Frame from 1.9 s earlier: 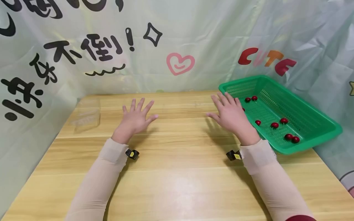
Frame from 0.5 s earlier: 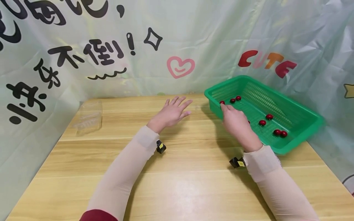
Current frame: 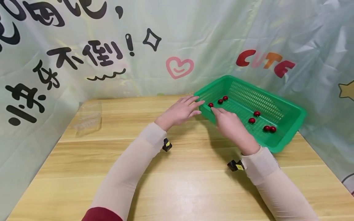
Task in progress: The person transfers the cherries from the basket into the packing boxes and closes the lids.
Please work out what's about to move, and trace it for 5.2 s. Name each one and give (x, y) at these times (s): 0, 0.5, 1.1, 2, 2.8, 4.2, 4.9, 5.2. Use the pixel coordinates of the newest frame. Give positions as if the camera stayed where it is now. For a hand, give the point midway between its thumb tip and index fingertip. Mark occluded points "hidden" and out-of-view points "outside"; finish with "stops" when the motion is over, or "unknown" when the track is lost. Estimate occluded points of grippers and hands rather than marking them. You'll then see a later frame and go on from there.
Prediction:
green plastic basket: (250, 112) (247, 113) (240, 112) (219, 110) (200, 109) (189, 114) (189, 121) (188, 124)
left hand: (205, 107) (210, 110) (204, 114) (186, 117) (168, 119) (164, 122) (155, 113) (152, 108)
right hand: (218, 113) (226, 121) (228, 128) (217, 129) (206, 133) (227, 123) (218, 144) (210, 151)

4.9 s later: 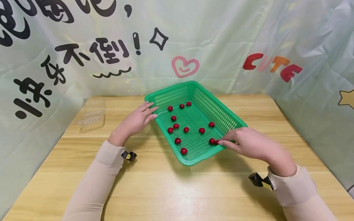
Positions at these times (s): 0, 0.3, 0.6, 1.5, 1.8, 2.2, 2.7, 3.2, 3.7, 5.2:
clear plastic packing box: (92, 116) (92, 116) (92, 116) (92, 116) (92, 116) (92, 116) (92, 116) (92, 116) (95, 114) (121, 119)
left hand: (160, 112) (157, 107) (159, 109) (163, 115) (163, 111) (164, 109) (151, 109) (125, 111) (102, 113) (129, 135)
right hand: (222, 145) (214, 152) (224, 128) (229, 119) stops

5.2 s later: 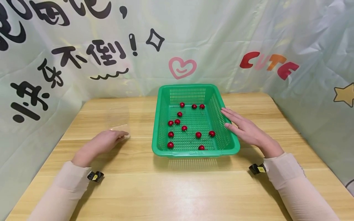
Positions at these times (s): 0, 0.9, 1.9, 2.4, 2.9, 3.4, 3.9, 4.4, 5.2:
green plastic basket: (193, 121) (198, 122) (203, 122) stops
clear plastic packing box: (118, 122) (142, 123) (153, 126) stops
left hand: (128, 137) (149, 140) (154, 133) (171, 107) (197, 89) (202, 88) (199, 100) (194, 110) (191, 116)
right hand: (227, 118) (232, 119) (236, 119) stops

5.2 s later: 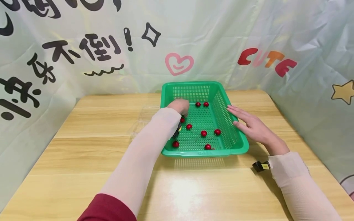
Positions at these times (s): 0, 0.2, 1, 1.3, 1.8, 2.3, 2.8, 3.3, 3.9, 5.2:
red cherry: hidden hidden (192, 96) (192, 91) (182, 90) (157, 97) (143, 111) (141, 125) (147, 137) (150, 138)
left hand: (188, 114) (189, 114) (198, 98) (197, 94) (186, 93) (163, 99) (148, 113) (146, 127) (151, 139) (152, 140)

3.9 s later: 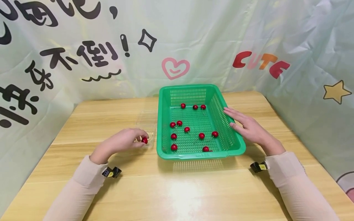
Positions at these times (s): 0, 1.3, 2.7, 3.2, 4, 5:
red cherry: (144, 140) (148, 141) (151, 132) stops
left hand: (148, 143) (149, 144) (175, 104) (189, 92) (192, 83) (194, 96)

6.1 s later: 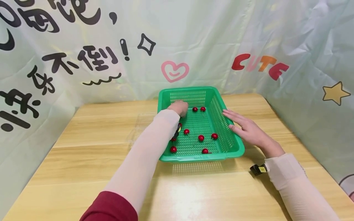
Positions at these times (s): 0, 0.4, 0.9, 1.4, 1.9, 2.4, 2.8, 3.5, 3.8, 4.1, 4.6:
red cherry: hidden hidden hidden hidden (189, 105) (185, 97) (175, 93) (159, 97) (151, 103) (143, 109) (136, 120)
left hand: (187, 112) (186, 117) (186, 115) (190, 111) (191, 106) (189, 99) (181, 95) (164, 99) (156, 103) (148, 109) (141, 120)

